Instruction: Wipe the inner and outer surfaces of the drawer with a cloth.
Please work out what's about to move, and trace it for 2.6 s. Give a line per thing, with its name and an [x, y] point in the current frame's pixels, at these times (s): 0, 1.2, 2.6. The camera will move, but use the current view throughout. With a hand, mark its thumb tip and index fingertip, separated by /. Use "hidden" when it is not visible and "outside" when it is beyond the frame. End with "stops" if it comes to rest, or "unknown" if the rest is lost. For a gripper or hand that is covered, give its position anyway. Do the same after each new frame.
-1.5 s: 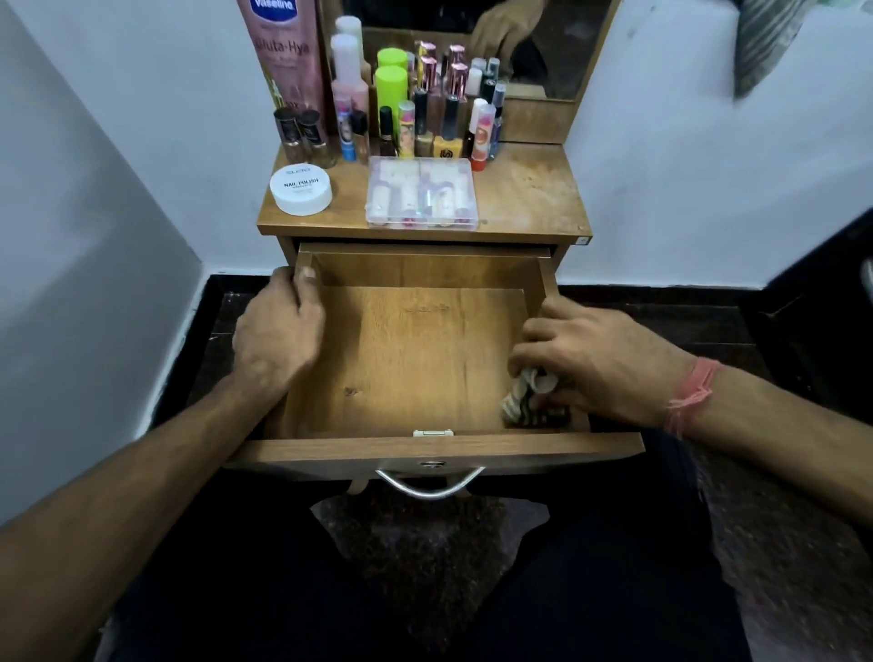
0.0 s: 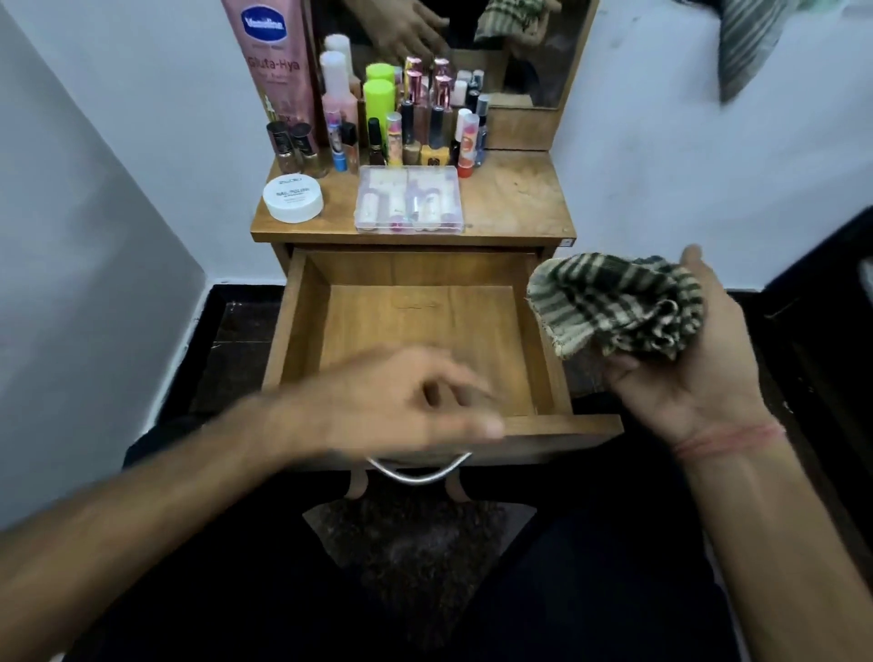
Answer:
wooden drawer with metal handle: [420, 358] [409, 303] [415, 295]
small checkered cloth: [617, 306] [561, 317] [487, 296]
left hand: [496, 415]/[495, 388] [493, 274]/[498, 286] [310, 219]/[351, 282]
right hand: [686, 247]/[635, 269] [535, 329]/[561, 312] [488, 339]/[482, 294]

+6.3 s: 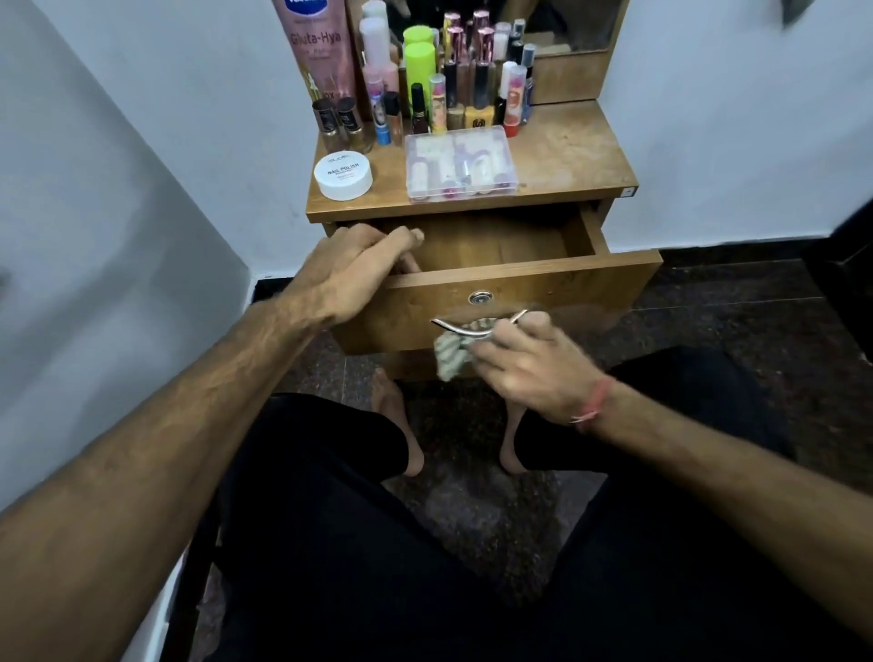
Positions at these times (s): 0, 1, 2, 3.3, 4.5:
small checkered cloth: [464, 348] [528, 317] [526, 336] [452, 314] [489, 343]
left hand: [417, 226]/[425, 281] [436, 216]/[427, 264] [426, 242]/[422, 269] [424, 254]/[415, 281] [424, 264]/[405, 290]
right hand: [482, 359]/[481, 354] [545, 342]/[540, 310] [510, 326]/[544, 318] [456, 343]/[463, 327] [476, 311]/[498, 320]

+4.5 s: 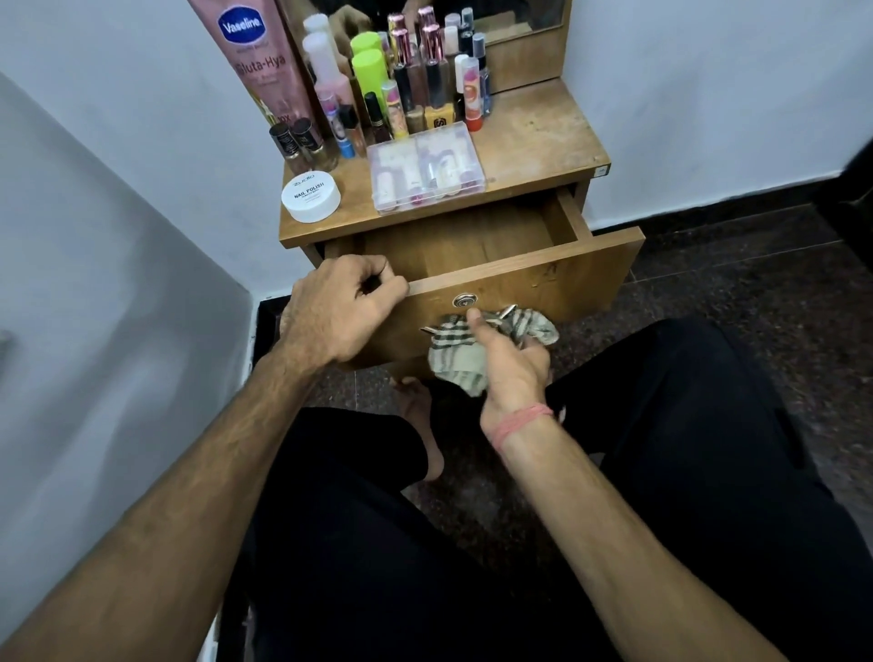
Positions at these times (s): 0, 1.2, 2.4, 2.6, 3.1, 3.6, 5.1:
wooden drawer with metal handle: [461, 276] [461, 277] [471, 339] stops
small checkered cloth: [480, 344] [592, 322] [472, 294] [472, 311] [468, 335] [462, 331] [465, 315]
left hand: [399, 277]/[386, 304] [398, 277]/[387, 306] [452, 336]/[420, 357] [485, 338]/[471, 309] [426, 296]/[421, 297] [415, 284]/[408, 281] [396, 296]/[394, 292]
right hand: [462, 314]/[487, 319] [594, 307]/[602, 283] [466, 280]/[443, 264] [472, 300]/[456, 274] [476, 308]/[480, 282] [491, 310]/[506, 292] [505, 249]/[519, 238]

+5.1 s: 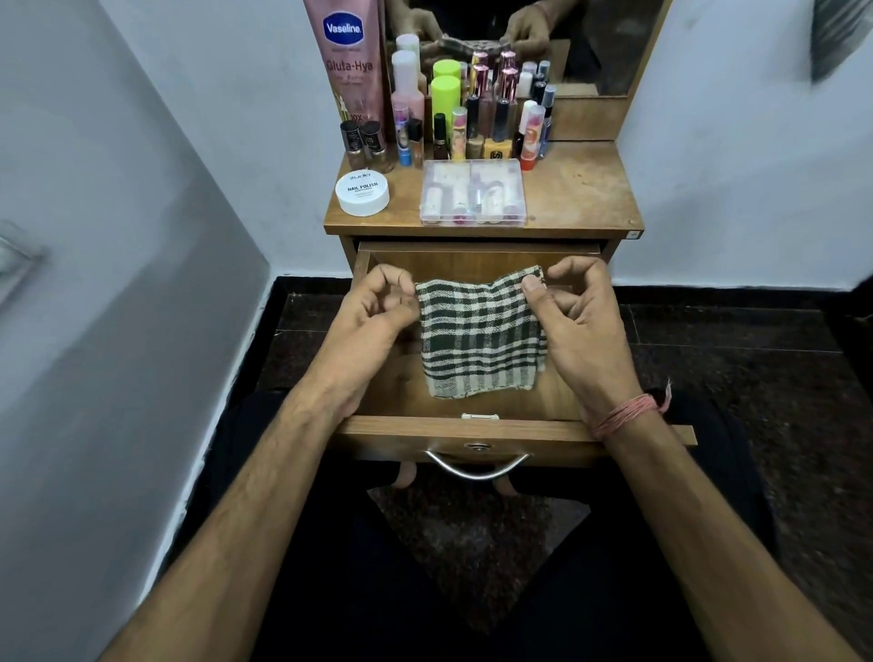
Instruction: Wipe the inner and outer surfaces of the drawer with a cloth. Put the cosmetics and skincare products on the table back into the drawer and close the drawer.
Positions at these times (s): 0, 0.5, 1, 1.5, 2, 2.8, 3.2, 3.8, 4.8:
small checkered cloth: [480, 334] [473, 313] [470, 341] [479, 334] [473, 325] [516, 288] [615, 137] [580, 152] [594, 164]
clear plastic box: [472, 191] [472, 191] [472, 191] [472, 191] [472, 191] [472, 191] [472, 191] [472, 191] [482, 219]
left hand: [421, 301]/[420, 298] [454, 333]/[427, 264] [446, 359]/[445, 305] [446, 309]/[443, 300] [436, 330]/[440, 304] [486, 292]/[459, 267] [598, 161]/[592, 125] [644, 203]/[622, 198] [426, 230]/[431, 247]
right hand: [531, 282]/[546, 276] [495, 340]/[519, 263] [508, 339]/[491, 300] [514, 307]/[506, 304] [507, 330]/[507, 298] [563, 301]/[569, 272] [644, 134]/[672, 107] [594, 132]/[578, 130] [513, 254]/[505, 216]

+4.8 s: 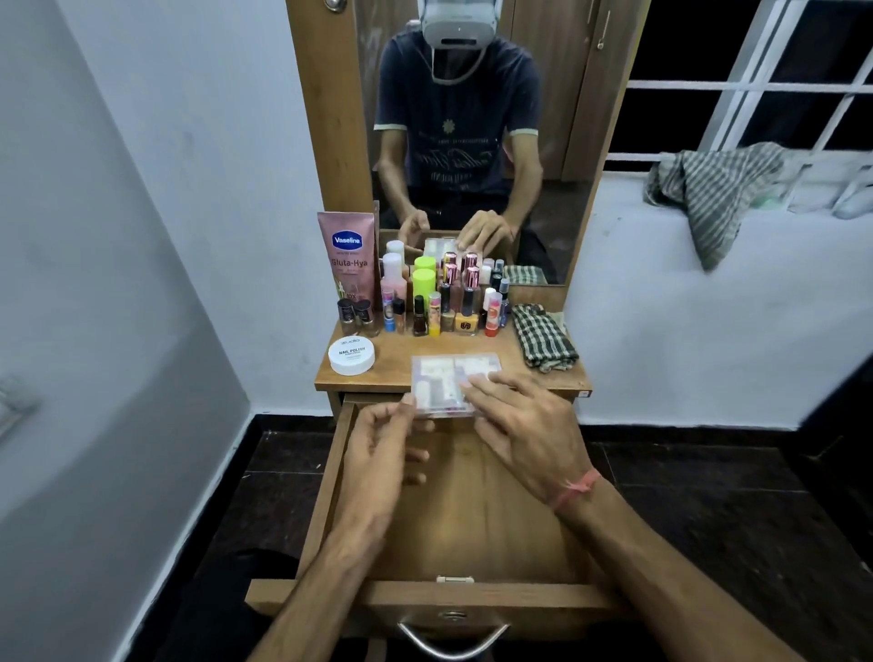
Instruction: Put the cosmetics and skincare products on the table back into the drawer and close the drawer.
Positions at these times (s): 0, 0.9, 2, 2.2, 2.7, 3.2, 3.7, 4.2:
clear plastic box: [454, 384] [477, 448] [507, 463] stops
yellow nail polish with black cap: [467, 317] [467, 317] [467, 317] [467, 317] [473, 318] [491, 366] [512, 477] [527, 491]
pink lip balm with red base: [492, 314] [492, 314] [492, 314] [492, 314] [496, 317] [536, 435] [553, 496] [553, 500]
left hand: [406, 396]/[409, 408] [466, 456]/[440, 438] [466, 370]/[466, 363] [470, 285]/[471, 261] [474, 293]/[472, 283] [497, 355]/[495, 322] [526, 464]/[524, 431] [542, 480]/[538, 449]
right hand: [482, 414]/[473, 383] [481, 508]/[478, 498] [491, 419]/[492, 408] [509, 321]/[501, 300] [493, 311]/[504, 306] [545, 424]/[550, 413] [550, 492]/[550, 473] [551, 492]/[560, 482]

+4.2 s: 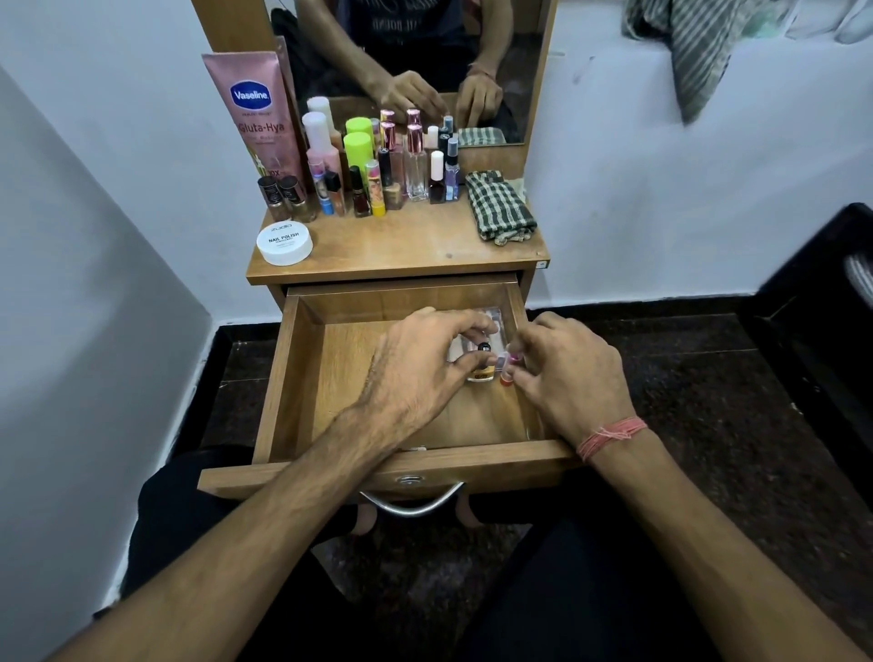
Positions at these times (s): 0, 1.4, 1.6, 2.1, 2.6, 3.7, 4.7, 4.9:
dark nail polish with white cap: [436, 177] [436, 177] [436, 177] [443, 175] [419, 293] [446, 374] stops
slim blue spray bottle: [452, 172] [452, 172] [452, 172] [451, 177] [461, 295] [465, 376] [466, 369] [466, 369]
left hand: [494, 351]/[491, 322] [425, 176]/[420, 157] [423, 149]/[425, 132] [443, 159]/[432, 143] [415, 285]/[404, 274] [441, 371]/[437, 360] [412, 129]/[407, 98] [418, 148]/[407, 128]
right hand: [505, 362]/[514, 352] [477, 194]/[469, 183] [463, 145]/[449, 120] [451, 159]/[459, 149] [468, 272]/[470, 250] [470, 370]/[473, 358] [452, 143]/[441, 101] [446, 150]/[434, 124]

